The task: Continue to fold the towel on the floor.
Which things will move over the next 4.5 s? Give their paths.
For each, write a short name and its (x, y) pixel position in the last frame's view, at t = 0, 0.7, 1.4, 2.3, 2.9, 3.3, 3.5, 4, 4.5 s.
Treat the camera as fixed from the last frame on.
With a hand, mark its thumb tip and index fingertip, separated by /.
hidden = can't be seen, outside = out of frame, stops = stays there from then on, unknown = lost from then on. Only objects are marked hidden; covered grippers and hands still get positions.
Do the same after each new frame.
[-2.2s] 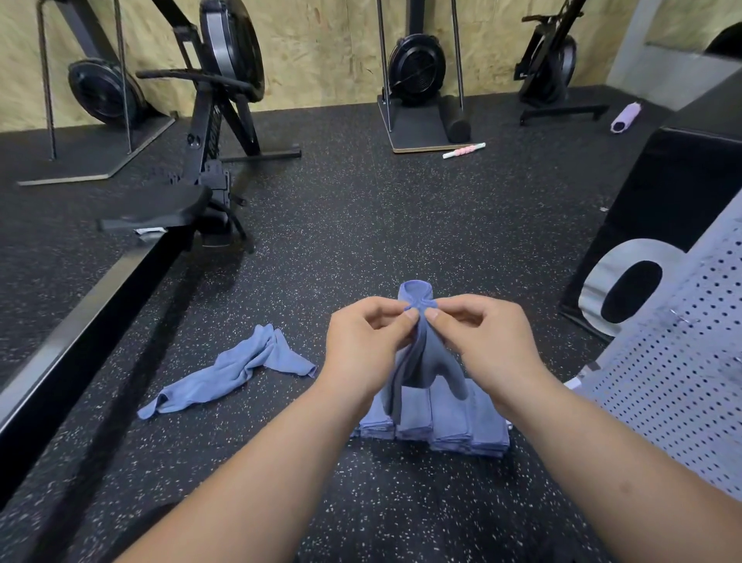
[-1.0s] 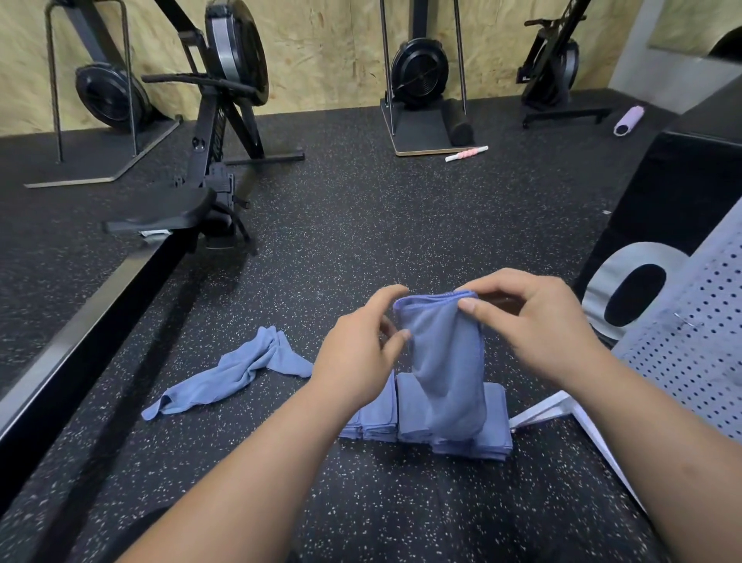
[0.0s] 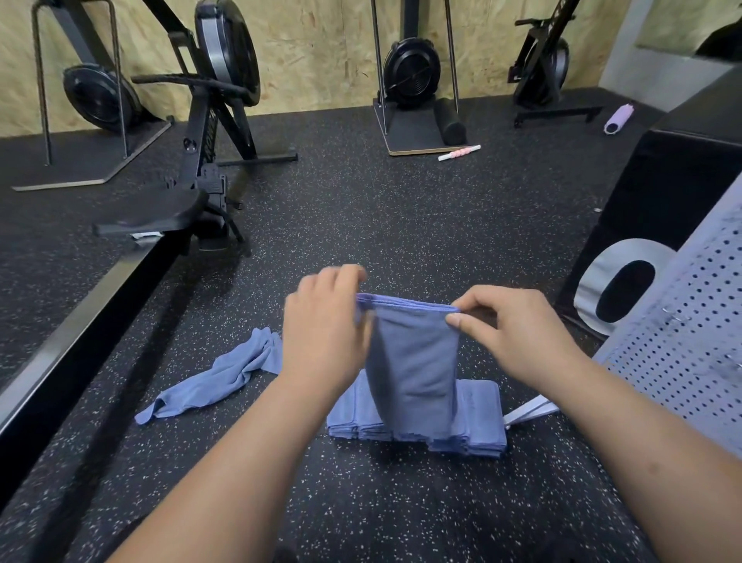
blue microfiber towel: (413, 362) (391, 350) (411, 323) (412, 381) (427, 329) (466, 322) (447, 311) (441, 331) (433, 325)
left hand: (372, 309)/(364, 281) (336, 261)/(328, 262) (314, 289)/(329, 290) (415, 313)/(421, 316) (335, 270)/(346, 299) (384, 321)/(376, 314) (339, 276)/(338, 294) (336, 304)/(313, 279) (349, 328)/(355, 296)
right hand: (450, 319)/(455, 319) (455, 401)/(452, 380) (488, 289)/(488, 287) (448, 322)/(446, 317) (503, 277)/(509, 276) (566, 257)/(572, 255) (543, 261)/(557, 267) (528, 295)/(528, 256) (508, 328)/(500, 291)

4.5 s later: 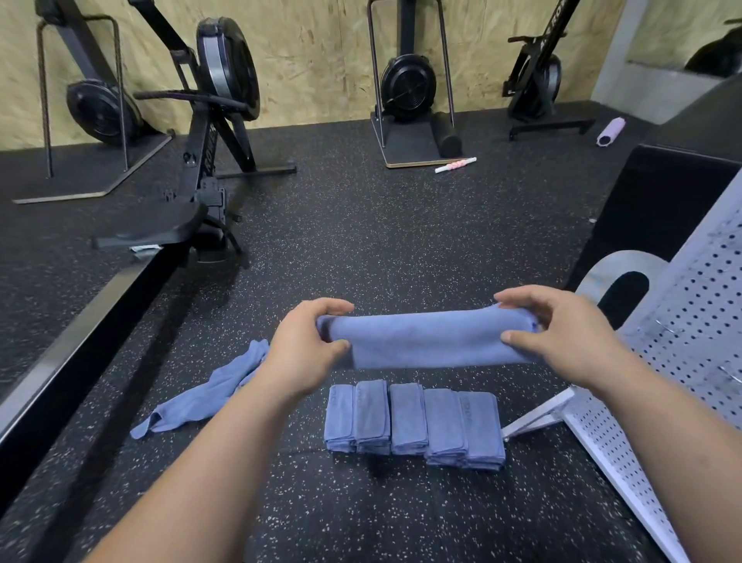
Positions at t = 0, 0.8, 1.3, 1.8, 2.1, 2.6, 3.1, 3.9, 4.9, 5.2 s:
blue microfiber towel: (429, 339) (427, 337) (418, 319) (417, 326) (385, 360) (358, 425) (339, 412) (347, 410) (344, 420) (344, 420)
blue microfiber towel: (216, 390) (216, 390) (216, 390) (216, 390) (216, 390) (216, 390) (216, 390) (216, 390) (216, 390) (232, 381)
left hand: (345, 342)/(351, 310) (332, 323)/(327, 319) (401, 336)/(406, 331) (393, 330)/(396, 332) (377, 357)/(356, 342) (345, 444)/(347, 413) (322, 430)/(329, 399) (339, 425)/(337, 396) (294, 396)/(294, 375) (286, 404)/(292, 392)
right hand: (502, 342)/(495, 305) (502, 331)/(507, 301) (421, 344)/(417, 305) (429, 311)/(432, 298) (393, 354)/(391, 329) (358, 430)/(380, 394) (339, 413)/(342, 383) (350, 416)/(349, 387) (339, 393)/(345, 374) (345, 397)/(351, 377)

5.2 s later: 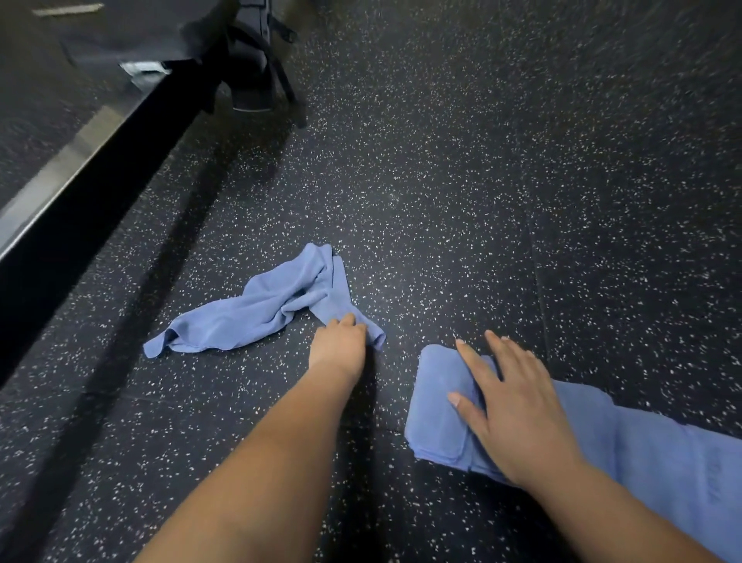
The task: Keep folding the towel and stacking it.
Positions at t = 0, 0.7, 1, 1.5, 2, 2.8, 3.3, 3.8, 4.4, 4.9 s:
blue microfiber towel: (272, 302) (309, 354) (328, 511) hidden hidden hidden hidden hidden hidden hidden
left hand: (348, 352)/(357, 332) (320, 324)/(308, 328) unknown
right hand: (458, 392)/(466, 347) (514, 464)/(509, 369) unknown

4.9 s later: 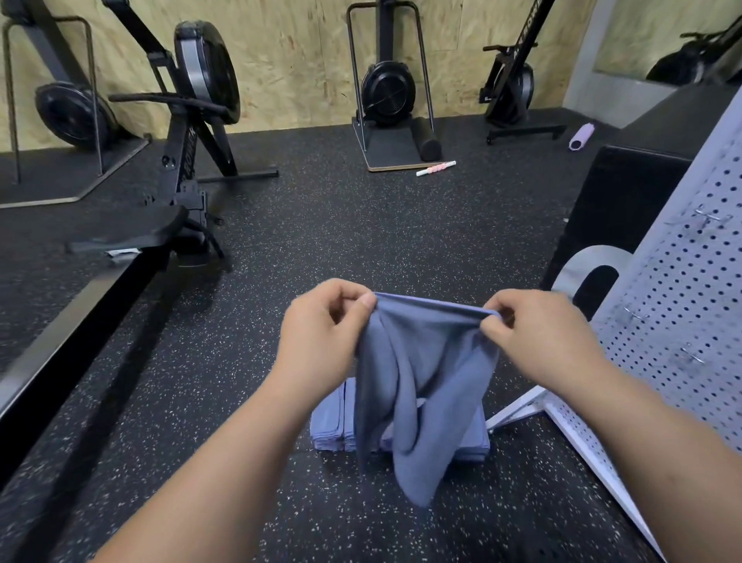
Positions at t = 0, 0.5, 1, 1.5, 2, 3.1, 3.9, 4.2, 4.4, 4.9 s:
blue microfiber towel: (423, 377) (441, 376) (404, 423) (413, 362) (429, 359) (419, 406) (404, 410) (409, 365) (393, 350) (401, 351)
left hand: (367, 297)/(369, 304) (404, 339)/(413, 323) (418, 349)/(419, 341) (365, 302)/(366, 307) (335, 300)/(336, 293) (419, 345)/(414, 317) (405, 340)/(409, 338) (303, 278)/(304, 283) (275, 278)/(277, 282) (287, 287)/(289, 285)
right hand: (492, 320)/(487, 327) (436, 326)/(431, 332) (424, 338)/(422, 336) (475, 320)/(481, 324) (489, 291)/(480, 287) (428, 341)/(440, 338) (425, 361)/(423, 351) (479, 333)/(487, 332) (499, 331)/(511, 330) (529, 299)/(525, 296)

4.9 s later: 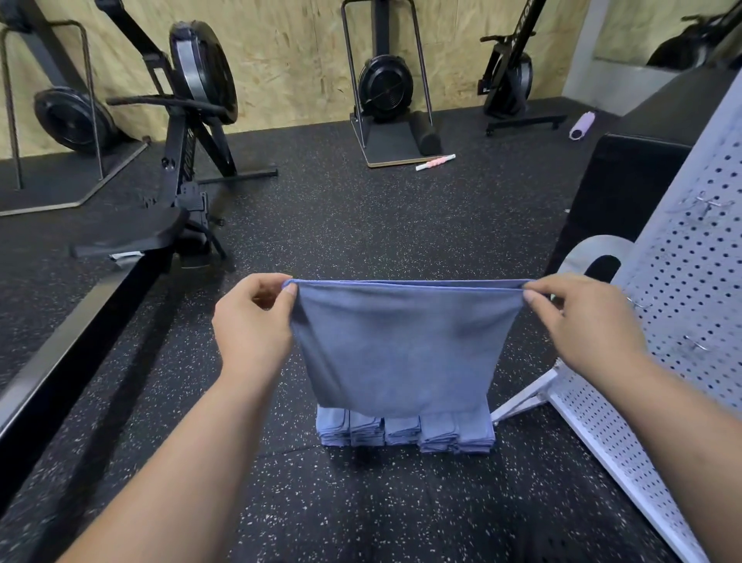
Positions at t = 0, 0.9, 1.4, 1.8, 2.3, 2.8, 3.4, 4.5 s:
blue microfiber towel: (403, 346) (435, 345) (441, 343) (422, 374) (418, 393) (415, 402) (444, 362) (419, 373)
left hand: (289, 286)/(291, 283) (288, 287)/(288, 286) (336, 304)/(335, 307) (400, 324)/(397, 323) (408, 335)/(406, 332) (403, 331)/(420, 335) (372, 327)/(372, 327) (385, 342)/(383, 311)
right hand: (530, 291)/(526, 288) (549, 242)/(544, 262) (535, 270)/(532, 290) (443, 315)/(441, 314) (424, 329)/(424, 329) (421, 341)/(428, 336) (478, 301)/(476, 300) (447, 336)/(449, 335)

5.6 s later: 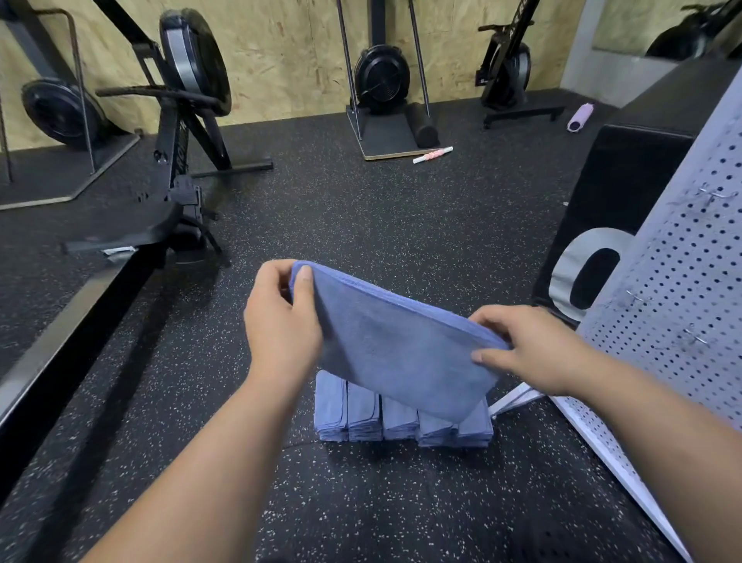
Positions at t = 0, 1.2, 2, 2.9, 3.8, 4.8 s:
blue microfiber towel: (400, 342) (432, 341) (437, 368) (447, 320) (434, 342) (433, 304)
left hand: (300, 270)/(303, 271) (381, 293)/(376, 293) (422, 324)/(432, 319) (381, 302)/(370, 293) (337, 315)/(315, 290) (338, 291)/(334, 305)
right hand: (472, 359)/(472, 343) (471, 315)/(483, 303) (460, 309)/(455, 301) (557, 255)/(548, 251) (505, 313)/(534, 265) (521, 285)/(516, 288)

